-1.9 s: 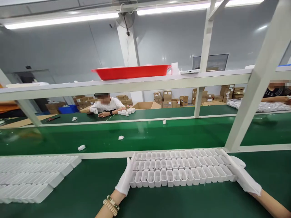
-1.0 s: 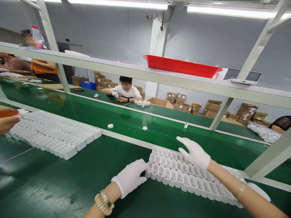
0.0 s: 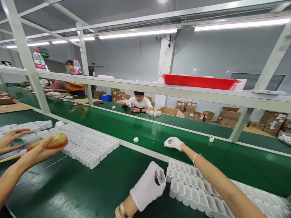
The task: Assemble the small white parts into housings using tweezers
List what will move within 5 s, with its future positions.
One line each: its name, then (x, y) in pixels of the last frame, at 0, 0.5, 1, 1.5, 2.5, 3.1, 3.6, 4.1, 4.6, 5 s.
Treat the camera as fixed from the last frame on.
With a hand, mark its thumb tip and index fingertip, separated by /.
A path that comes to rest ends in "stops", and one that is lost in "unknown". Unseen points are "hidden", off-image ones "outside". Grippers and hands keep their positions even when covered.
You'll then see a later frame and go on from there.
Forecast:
white plastic housing: (161, 177) (200, 190) (207, 202) (207, 202) (225, 215) (212, 189) (200, 162) (214, 165) (248, 174) (248, 174)
white plastic housing: (169, 174) (169, 174) (169, 174) (169, 174) (169, 174) (169, 174) (170, 173) (166, 171) (182, 188) (183, 189)
small white insert part: (178, 151) (237, 195) (231, 204) (228, 202) (223, 211) (217, 188) hidden hidden hidden hidden
small white insert part: (136, 139) (136, 139) (136, 139) (136, 139) (136, 139) (136, 139) (136, 139) (186, 154) (196, 189) (195, 190)
left hand: (153, 168)/(152, 165) (189, 194)/(198, 179) (193, 202)/(203, 192) (192, 204)/(203, 192) outside/(204, 200) (180, 186)/(178, 166) (169, 178)/(170, 179) (169, 174)/(168, 173) (182, 190)/(186, 176) (183, 191)/(187, 178)

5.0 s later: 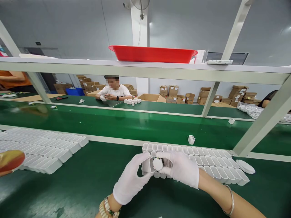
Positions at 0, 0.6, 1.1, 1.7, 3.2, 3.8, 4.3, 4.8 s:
white plastic housing: (148, 166) (148, 168) (150, 167) (151, 169) hidden (199, 142) stops
metal tweezers: outside outside outside outside outside outside outside (142, 196)
left hand: (149, 168)/(151, 156) (150, 171)/(153, 159) (150, 170)/(148, 155) (152, 173)/(148, 156) (143, 154)/(141, 153) (139, 151)/(137, 154) outside/(15, 167) (122, 142)/(122, 140)
right hand: (159, 170)/(152, 167) (158, 173)/(159, 173) (159, 188)/(151, 149) (152, 196)/(150, 152) (163, 146)/(162, 143) (150, 217)/outside (155, 215)/(152, 217) (152, 199)/(147, 193)

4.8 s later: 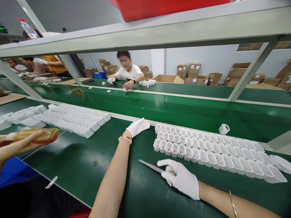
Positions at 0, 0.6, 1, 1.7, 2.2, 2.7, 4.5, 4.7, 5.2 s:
metal tweezers: (154, 168) (159, 166) (148, 190) (159, 174) (153, 183) (150, 187) (153, 173) (152, 176) (148, 193)
left hand: (137, 121)/(137, 119) (141, 123)/(144, 122) (142, 121)/(145, 120) (144, 117)/(148, 118) (145, 117)/(148, 120) (144, 120)/(147, 120) (140, 124)/(142, 123) (141, 124)/(143, 124) (141, 121)/(144, 121)
right hand: (162, 173)/(158, 167) (164, 172)/(160, 169) (161, 185)/(161, 186) (161, 184)/(172, 190) (159, 188)/(173, 195) (159, 186)/(173, 197) (157, 194)/(170, 204) (157, 200)/(168, 206) (163, 199)/(170, 205)

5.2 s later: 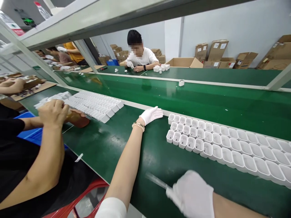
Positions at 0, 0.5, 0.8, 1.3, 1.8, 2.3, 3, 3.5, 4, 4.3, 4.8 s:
metal tweezers: (159, 182) (158, 191) (158, 199) (169, 160) (159, 201) (157, 197) (160, 183) (156, 203) (156, 199) (156, 201) (159, 189)
right hand: (175, 192)/(181, 198) (173, 185)/(185, 196) (171, 185)/(185, 196) (171, 181)/(184, 186) (170, 186)/(185, 197) (169, 189)/(184, 197) (170, 187)/(182, 198) (167, 190)/(182, 200) (167, 189)/(184, 199) (169, 192)/(186, 202) (170, 187)/(184, 197)

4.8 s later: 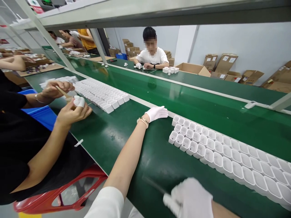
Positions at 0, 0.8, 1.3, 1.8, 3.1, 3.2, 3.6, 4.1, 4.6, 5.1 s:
metal tweezers: (156, 186) (165, 167) (162, 182) (152, 202) (157, 185) (166, 164) (154, 204) (168, 162) (162, 183) (156, 197)
right hand: (168, 186)/(180, 198) (169, 184)/(178, 198) (169, 190)/(180, 202) (169, 191)/(183, 207) (170, 193)/(182, 204) (170, 183)/(180, 198) (170, 192)/(182, 206) (170, 182)/(180, 198) (172, 191)/(182, 205) (174, 191)/(182, 205)

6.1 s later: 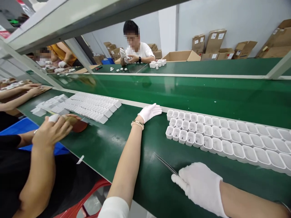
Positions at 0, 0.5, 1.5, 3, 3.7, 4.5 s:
metal tweezers: (168, 166) (164, 162) (173, 149) (168, 154) (160, 183) (164, 162)
left hand: (154, 111)/(156, 111) (157, 103)/(159, 103) unknown
right hand: (175, 177)/(188, 191) (178, 175)/(178, 174) (177, 175)/(178, 168) (189, 178)/(170, 164) (185, 185)/(172, 174) (185, 186)/(168, 167)

